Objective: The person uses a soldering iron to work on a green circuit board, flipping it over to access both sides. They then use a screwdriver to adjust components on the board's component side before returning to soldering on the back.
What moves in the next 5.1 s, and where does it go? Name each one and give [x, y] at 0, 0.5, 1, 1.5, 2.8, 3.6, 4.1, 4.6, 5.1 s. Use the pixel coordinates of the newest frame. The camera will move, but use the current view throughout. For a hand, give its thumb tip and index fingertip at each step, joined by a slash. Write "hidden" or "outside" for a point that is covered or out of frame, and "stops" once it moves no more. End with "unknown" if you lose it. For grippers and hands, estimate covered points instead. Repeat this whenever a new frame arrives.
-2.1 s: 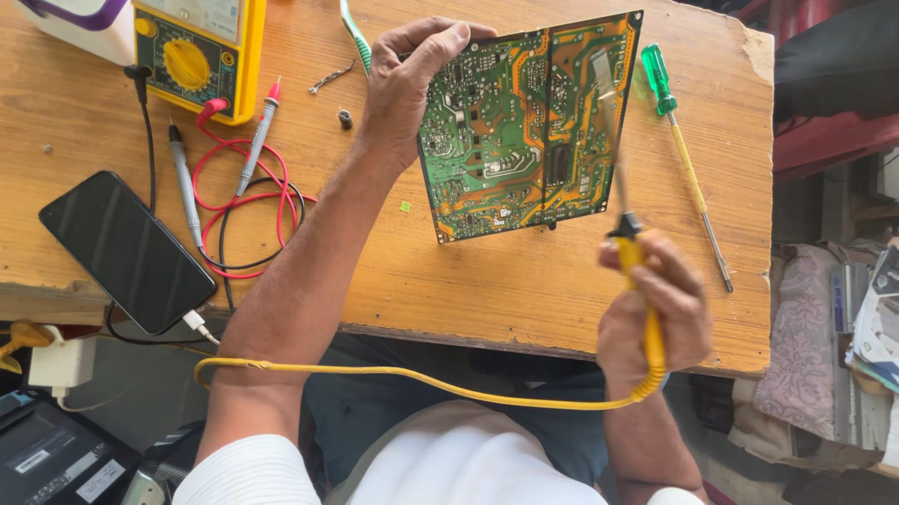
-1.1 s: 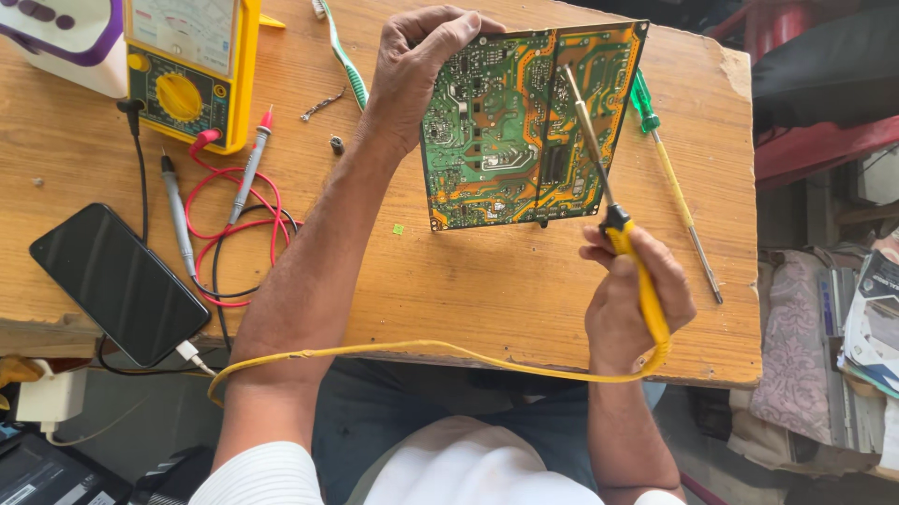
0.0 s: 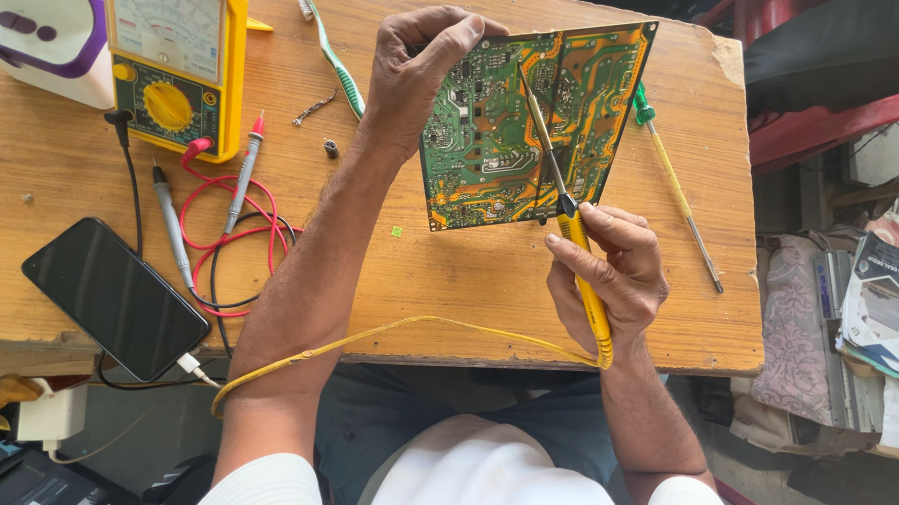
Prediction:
yellow soldering iron: [569, 217] [561, 216] [559, 217] [552, 215] [550, 213] [550, 212] [552, 217] [563, 200] [550, 244]
left hand: [473, 27]/[498, 38] [472, 31]/[494, 43] [471, 32]/[493, 42] [468, 31]/[490, 41] [465, 31]/[487, 42] [465, 33]/[487, 45] [463, 33]/[485, 43] [462, 33]/[484, 42] [434, 30]/[416, 30]
right hand: [557, 243]/[549, 244] [549, 250]/[538, 245] [549, 254]/[536, 247] [544, 251]/[528, 242] [541, 250]/[527, 244] [542, 249]/[529, 242] [544, 256]/[530, 248] [549, 237]/[540, 232] [545, 274]/[534, 269]

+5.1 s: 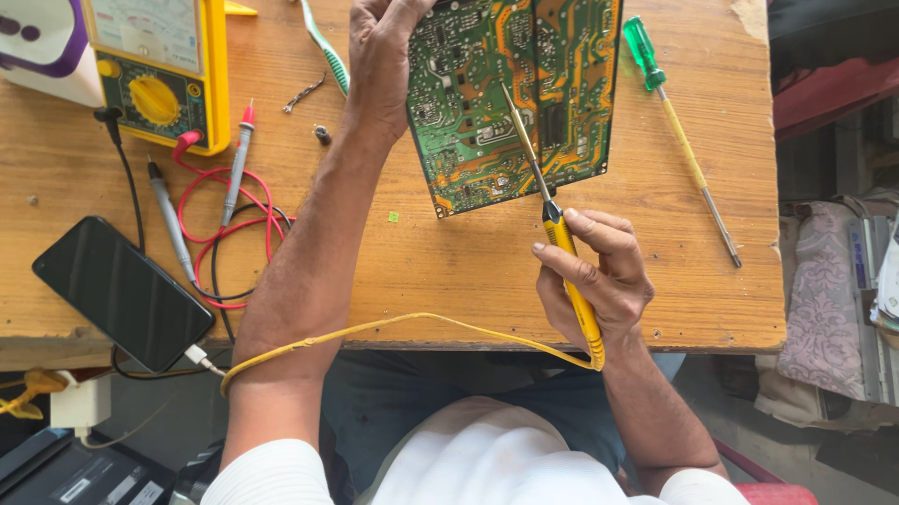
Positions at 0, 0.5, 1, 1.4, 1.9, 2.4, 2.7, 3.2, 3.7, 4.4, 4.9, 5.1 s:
yellow soldering iron: [553, 220] [543, 225] [556, 225] [567, 226] [562, 229] [582, 217] [600, 200] [575, 215] [576, 219] [557, 225] [548, 229] [548, 227]
left hand: outside outside/[417, 0] [409, 5]/[421, 10] outside outside/[413, 0] outside outside [406, 5]/[420, 22] [404, 10]/[419, 31] [410, 19]/[418, 45] stops
right hand: [551, 252]/[537, 248] [542, 259]/[528, 254] [553, 258]/[539, 255] [563, 255]/[549, 254] [563, 256]/[548, 253] [576, 242]/[566, 243] [595, 223]/[590, 219] [579, 232]/[575, 218] [582, 238]/[575, 222] [566, 240]/[554, 228] [557, 244]/[537, 240] [555, 243]/[537, 239]

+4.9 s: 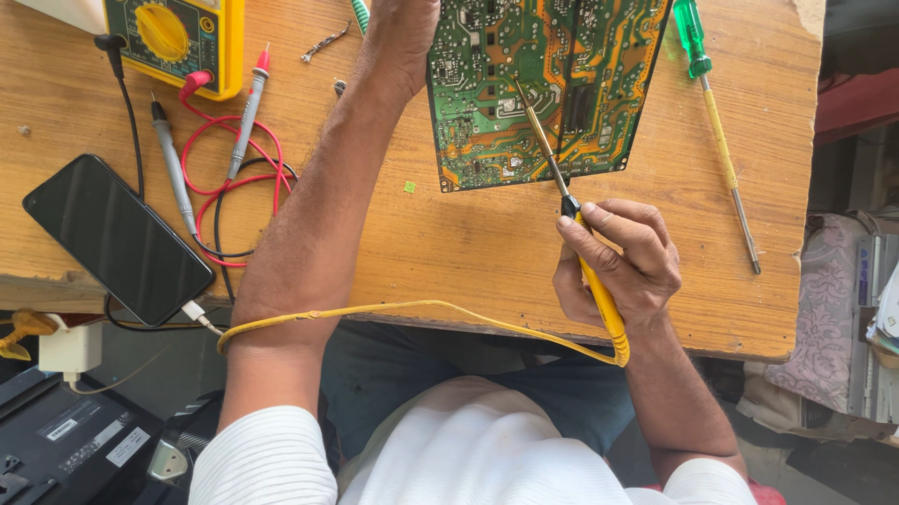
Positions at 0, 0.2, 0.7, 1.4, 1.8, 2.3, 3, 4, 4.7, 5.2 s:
right hand: [579, 231]/[561, 225] [577, 230]/[562, 224] [581, 230]/[564, 221] [580, 224]/[568, 215] [577, 224]/[565, 214] [581, 224]/[569, 211] [576, 224]/[566, 211] stops

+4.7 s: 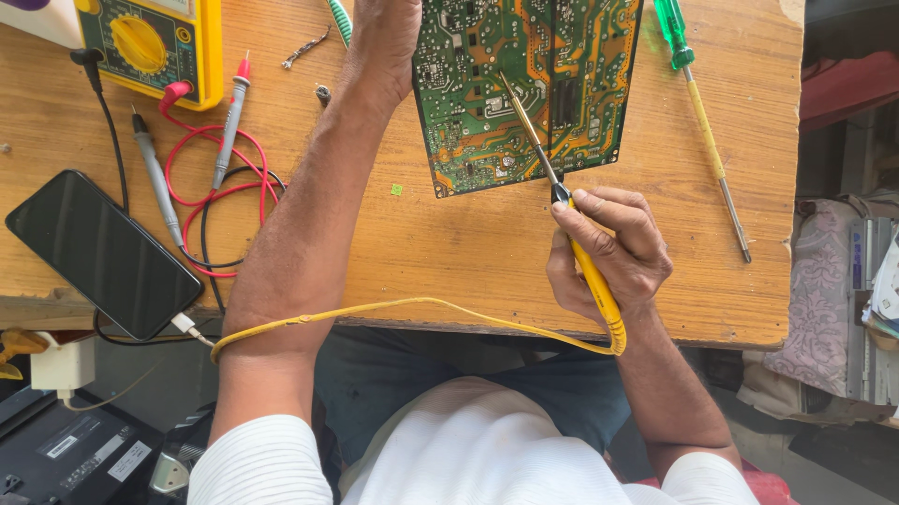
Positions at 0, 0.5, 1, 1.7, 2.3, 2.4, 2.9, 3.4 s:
yellow soldering iron: [563, 203] [561, 202] [562, 204] [571, 201] [615, 170] [616, 171] [765, 150] [601, 183]
right hand: [568, 218]/[558, 206] [563, 220]/[551, 209] [568, 223]/[556, 209] [574, 220]/[569, 205] [640, 185]/[629, 163] [643, 182]/[631, 159] [765, 185]/[774, 139] [606, 180]/[601, 183]

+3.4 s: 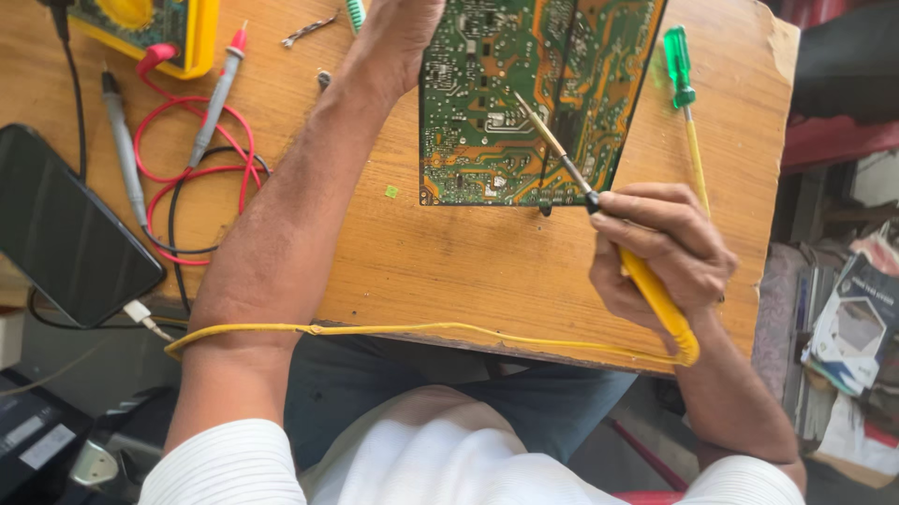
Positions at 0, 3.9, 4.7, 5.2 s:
right hand: [605, 211]/[600, 214] [590, 228]/[587, 221] [596, 222]/[595, 216] [596, 222]/[593, 215]

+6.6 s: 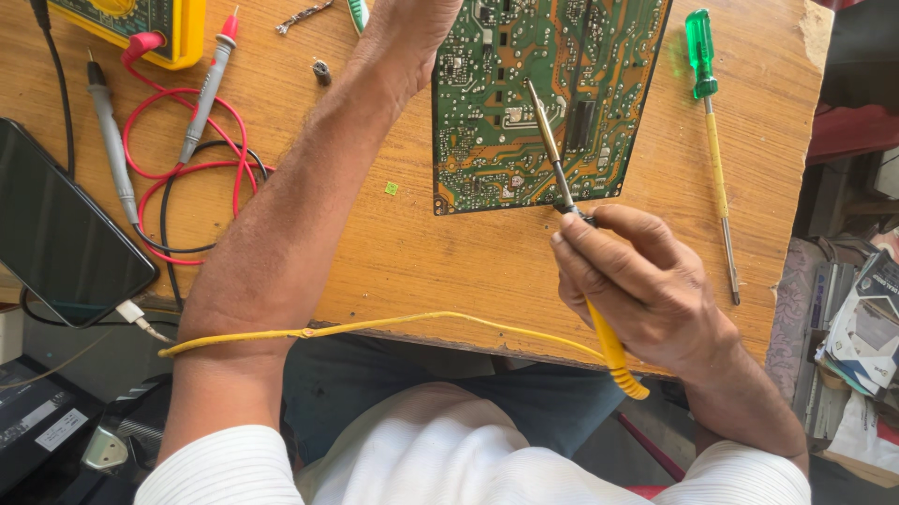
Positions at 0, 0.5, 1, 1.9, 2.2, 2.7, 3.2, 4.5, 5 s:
green and brown circuit board: hidden hidden hidden [562, 117] [520, 129] [519, 134] [519, 134] [519, 134] [515, 120]
yellow soldering iron: [577, 231] [613, 200] [849, 75] [749, 108] [686, 106] [733, 128] [485, 175] outside hidden
right hand: [564, 261]/[557, 243] [591, 227]/[590, 212] [815, 93]/[892, 54] [737, 93]/[725, 104] [655, 105]/[663, 118] [711, 108]/[722, 92] [459, 227]/[464, 178] [569, 110]/[553, 98] [569, 117]/[556, 114]

